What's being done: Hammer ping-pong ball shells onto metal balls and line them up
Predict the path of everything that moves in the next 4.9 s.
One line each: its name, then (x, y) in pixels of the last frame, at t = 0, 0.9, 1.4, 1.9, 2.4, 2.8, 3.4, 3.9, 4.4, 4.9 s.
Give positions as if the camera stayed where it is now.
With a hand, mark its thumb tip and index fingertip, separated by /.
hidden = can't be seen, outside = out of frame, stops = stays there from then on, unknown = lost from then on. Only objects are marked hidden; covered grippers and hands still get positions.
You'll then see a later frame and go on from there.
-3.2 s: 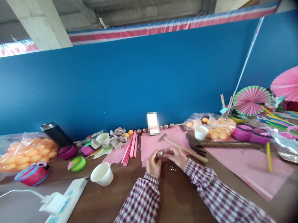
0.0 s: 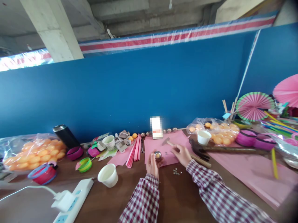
ball covered in metal tacks: (158, 156) (158, 156) (159, 156) (162, 156) stops
left hand: (154, 152)/(156, 150) (159, 153)/(157, 150) (163, 156)/(159, 151) (167, 159)/(161, 152) (168, 160)/(162, 152) (168, 161)/(163, 152) stops
right hand: (172, 149)/(172, 151) (170, 151)/(168, 151) (172, 153)/(172, 154) (171, 153)/(171, 153) (169, 157)/(169, 158) stops

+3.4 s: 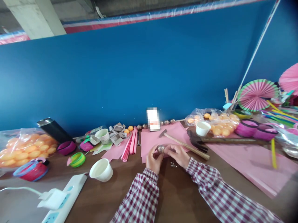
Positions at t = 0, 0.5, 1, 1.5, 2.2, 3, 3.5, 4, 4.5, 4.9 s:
ball covered in metal tacks: (161, 149) (160, 149) (161, 149) (161, 149) (161, 150) (162, 150) (163, 149) (156, 147) (153, 147) (157, 147)
left hand: (164, 154)/(159, 144) (164, 154)/(160, 144) (164, 154)/(159, 144) (163, 155)/(160, 144) (164, 155)/(160, 145) (160, 148)/(160, 145) (161, 149)/(160, 147) (154, 145)/(153, 145) (150, 144)/(152, 143) (159, 148)/(155, 143)
right hand: (165, 150)/(165, 153) (166, 151)/(165, 153) (165, 151)/(165, 154) (165, 152)/(166, 152) (164, 151)/(168, 150) (164, 154)/(162, 146) (164, 151)/(161, 144) (170, 144)/(167, 140) (166, 148)/(165, 150) (168, 146)/(167, 147)

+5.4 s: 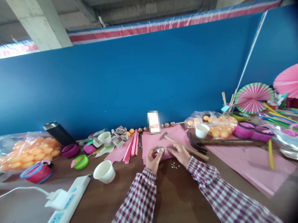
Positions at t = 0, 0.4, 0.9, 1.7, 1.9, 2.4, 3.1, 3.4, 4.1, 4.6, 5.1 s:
right hand: (167, 149)/(167, 149) (167, 148)/(167, 149) (169, 146)/(169, 147) (166, 151)/(165, 151) (166, 151)/(165, 152) (166, 151)/(165, 153) (166, 151)/(165, 153) (166, 152)/(165, 153) (166, 152)/(165, 152) (165, 151)/(165, 149) (164, 157)/(163, 149)

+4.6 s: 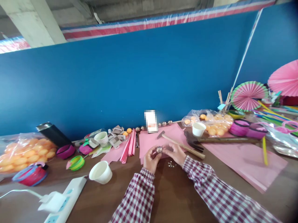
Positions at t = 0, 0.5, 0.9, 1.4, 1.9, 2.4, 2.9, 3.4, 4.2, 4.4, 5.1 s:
ball covered in metal tacks: (159, 150) (159, 151) (159, 150) (155, 148) (147, 148) (144, 148) (145, 148) (146, 149) (145, 148) stops
small wooden-handled hammer: (181, 145) (181, 145) (181, 145) (180, 145) (181, 145) (177, 148) (174, 151) (172, 153) (174, 153) (174, 149) (175, 150)
left hand: (162, 153)/(158, 146) (158, 149)/(157, 146) (158, 148)/(159, 148) (153, 147)/(152, 143) (152, 148)/(147, 143) (149, 148)/(144, 143) (150, 149)/(146, 143) (150, 151)/(145, 144) (150, 148)/(146, 145) (150, 148)/(146, 144) (150, 148)/(144, 142)
right hand: (162, 150)/(162, 148) (161, 156)/(160, 148) (161, 155)/(158, 147) (172, 145)/(168, 137) (182, 144)/(176, 141) (177, 148)/(174, 144) (173, 153)/(168, 143) (172, 154)/(167, 145) (173, 153)/(169, 143) (174, 151)/(170, 141) (175, 150)/(171, 142)

